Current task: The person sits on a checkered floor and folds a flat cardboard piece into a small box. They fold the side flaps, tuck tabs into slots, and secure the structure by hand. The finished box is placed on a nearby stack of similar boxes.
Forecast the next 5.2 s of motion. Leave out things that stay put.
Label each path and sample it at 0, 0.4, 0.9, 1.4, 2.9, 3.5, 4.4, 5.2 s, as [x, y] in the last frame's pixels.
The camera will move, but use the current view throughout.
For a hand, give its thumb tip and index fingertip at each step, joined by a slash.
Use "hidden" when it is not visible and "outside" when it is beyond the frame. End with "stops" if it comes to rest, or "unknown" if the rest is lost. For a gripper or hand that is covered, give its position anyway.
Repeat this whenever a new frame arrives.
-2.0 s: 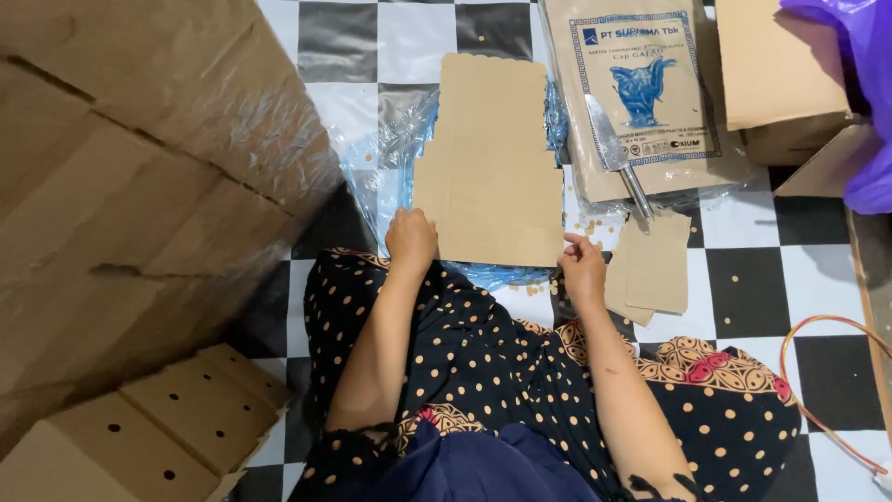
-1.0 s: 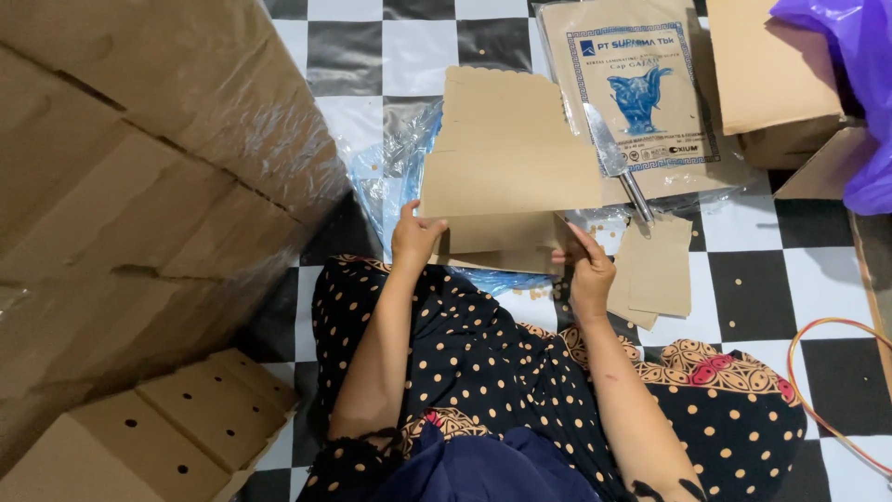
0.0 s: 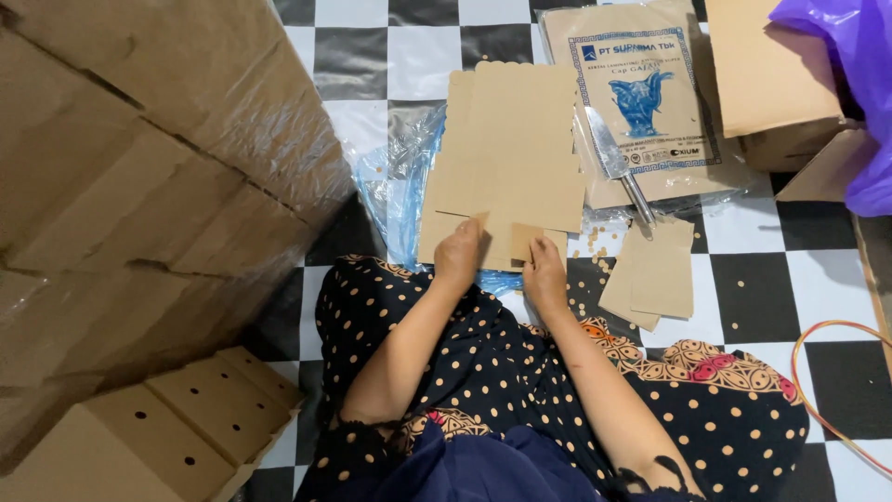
left hand: [473, 236]/[473, 236] [507, 296]/[480, 237] [506, 286]/[493, 230] [499, 270]/[498, 229] [490, 243]/[482, 240] [526, 282]/[525, 239] [527, 283]/[530, 236] [524, 285]/[523, 234]
right hand: [528, 262]/[531, 238] [522, 268]/[521, 242] [527, 251]/[518, 238] [533, 275]/[523, 236] [537, 246]/[543, 239] [538, 243]/[540, 222] [541, 257]/[547, 216] [534, 235]/[532, 209]

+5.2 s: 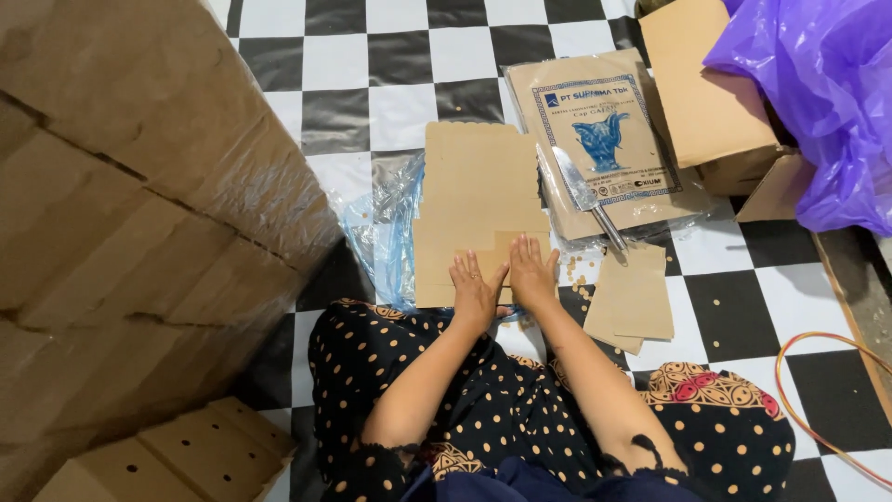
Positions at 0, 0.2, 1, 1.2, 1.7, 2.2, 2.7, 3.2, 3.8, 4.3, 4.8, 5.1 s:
brown die-cut cardboard box blank: [485, 212] [484, 211] [489, 212] [498, 215] [504, 213] [487, 219] stops
left hand: [511, 315]/[506, 266] [512, 315]/[505, 264] [507, 308]/[495, 280] [504, 299]/[493, 281] [474, 269]/[468, 285] [460, 289]/[464, 263] [480, 289]/[465, 267] [481, 280]/[470, 247] [491, 306]/[480, 262] [472, 292]/[478, 275] [469, 263]/[462, 260] [470, 261]/[471, 247]
right hand: [517, 267]/[513, 242] [518, 259]/[514, 232] [520, 271]/[526, 258] [514, 272]/[522, 267] [514, 272]/[516, 263] [512, 281]/[514, 275] [509, 284]/[524, 260] [505, 280]/[518, 257] [513, 277]/[527, 254] [531, 278]/[525, 253] [523, 265]/[531, 266] [517, 263]/[537, 254]

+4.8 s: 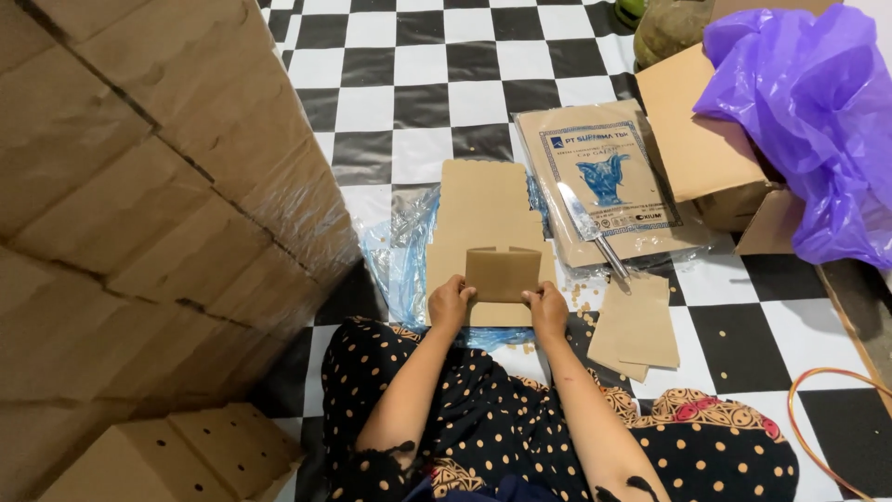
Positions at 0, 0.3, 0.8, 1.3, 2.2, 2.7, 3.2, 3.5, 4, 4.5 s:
brown die-cut cardboard box blank: [495, 254] [490, 255] [486, 259] [486, 257] [486, 258] [485, 257] [501, 269] [500, 262] [496, 272] [494, 273]
left hand: [473, 291]/[467, 287] [474, 289]/[475, 275] [513, 299]/[512, 273] [518, 299]/[508, 266] [512, 300]/[501, 269] [498, 311]/[479, 286] [488, 298]/[483, 303] [473, 286]/[467, 307] [486, 313]/[468, 290] [501, 334]/[475, 284]
right hand: [524, 293]/[532, 295] [519, 292]/[539, 285] [539, 297]/[554, 286] [557, 302]/[566, 293] [530, 295]/[520, 271] [523, 272]/[534, 265] [522, 296]/[523, 297] [522, 294]/[522, 295] [523, 301]/[524, 303] [520, 301]/[519, 304]

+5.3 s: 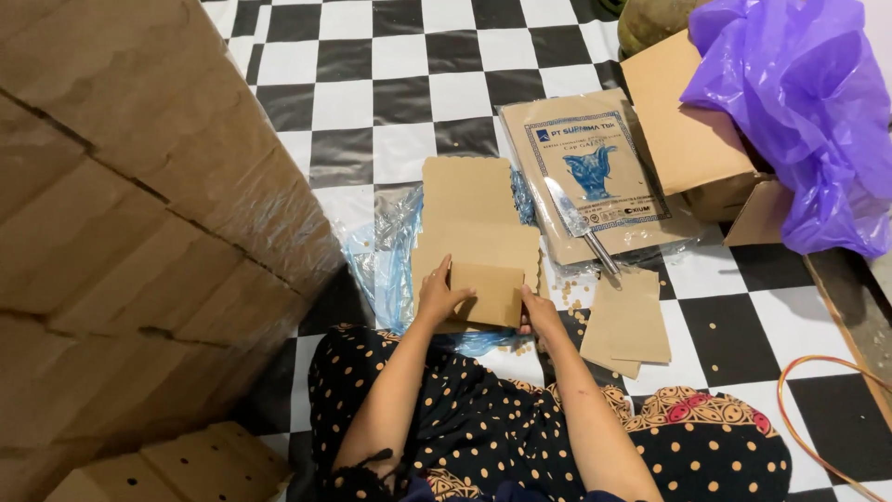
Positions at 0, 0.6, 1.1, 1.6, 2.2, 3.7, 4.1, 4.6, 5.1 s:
brown die-cut cardboard box blank: [486, 273] [497, 266] [487, 300] [489, 305] [483, 308] [473, 306] [477, 305] stops
left hand: [476, 292]/[448, 255] [473, 312]/[481, 312] [484, 321]/[487, 321] [490, 286]/[503, 254] [491, 298]/[495, 255] [435, 285]/[413, 271] [441, 276]/[425, 269] [441, 279]/[434, 266] [441, 281]/[444, 272]
right hand: [519, 288]/[519, 300] [535, 277]/[544, 283] [518, 281]/[529, 262] [508, 264]/[514, 264] [506, 275]/[502, 261] [496, 282]/[508, 283] [504, 281]/[512, 281] [501, 283]/[515, 265] [508, 284]/[509, 262]

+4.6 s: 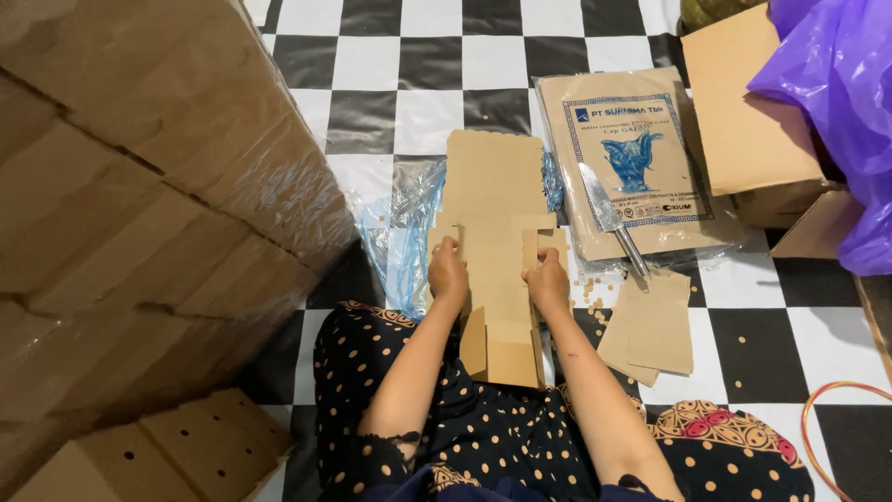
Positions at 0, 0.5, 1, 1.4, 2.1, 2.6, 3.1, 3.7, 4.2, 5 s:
left hand: [461, 262]/[455, 248] [461, 265]/[465, 254] [467, 271]/[467, 246] [471, 267]/[470, 239] [474, 243]/[481, 225] [479, 229]/[475, 228] [484, 252]/[498, 233] [458, 236]/[462, 244] [477, 217]/[469, 224] [461, 213]/[457, 217]
right hand: [525, 272]/[542, 255] [532, 274]/[535, 250] [530, 279]/[533, 251] [527, 275]/[529, 245] [531, 239]/[525, 210] [521, 231]/[524, 229] [505, 239]/[508, 232] [530, 238]/[531, 242] [539, 221]/[540, 213] [523, 263]/[536, 263]

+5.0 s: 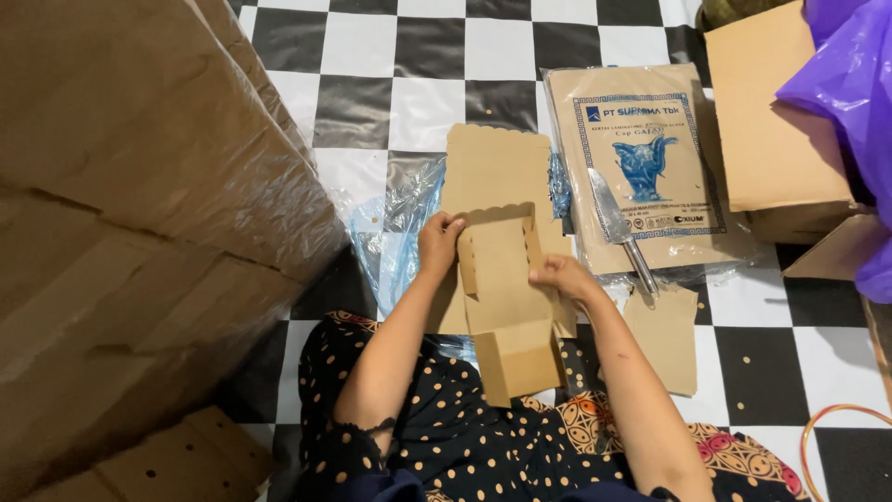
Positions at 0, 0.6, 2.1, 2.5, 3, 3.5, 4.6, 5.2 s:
brown die-cut cardboard box blank: [507, 303] [513, 306] [520, 305] [511, 290] [499, 284] [497, 302] [502, 293] [500, 294]
left hand: [461, 220]/[457, 224] [479, 274]/[478, 263] [506, 321]/[498, 300] [442, 330]/[460, 306] [487, 342]/[486, 326] [535, 340]/[532, 318] [582, 323]/[583, 323] [580, 323]/[578, 319]
right hand: [527, 277]/[541, 277] [541, 280]/[543, 272] [554, 340]/[546, 335] [523, 361]/[522, 334] [543, 368]/[531, 358] [588, 343]/[578, 343] [583, 325]/[600, 320] [584, 328]/[603, 318]

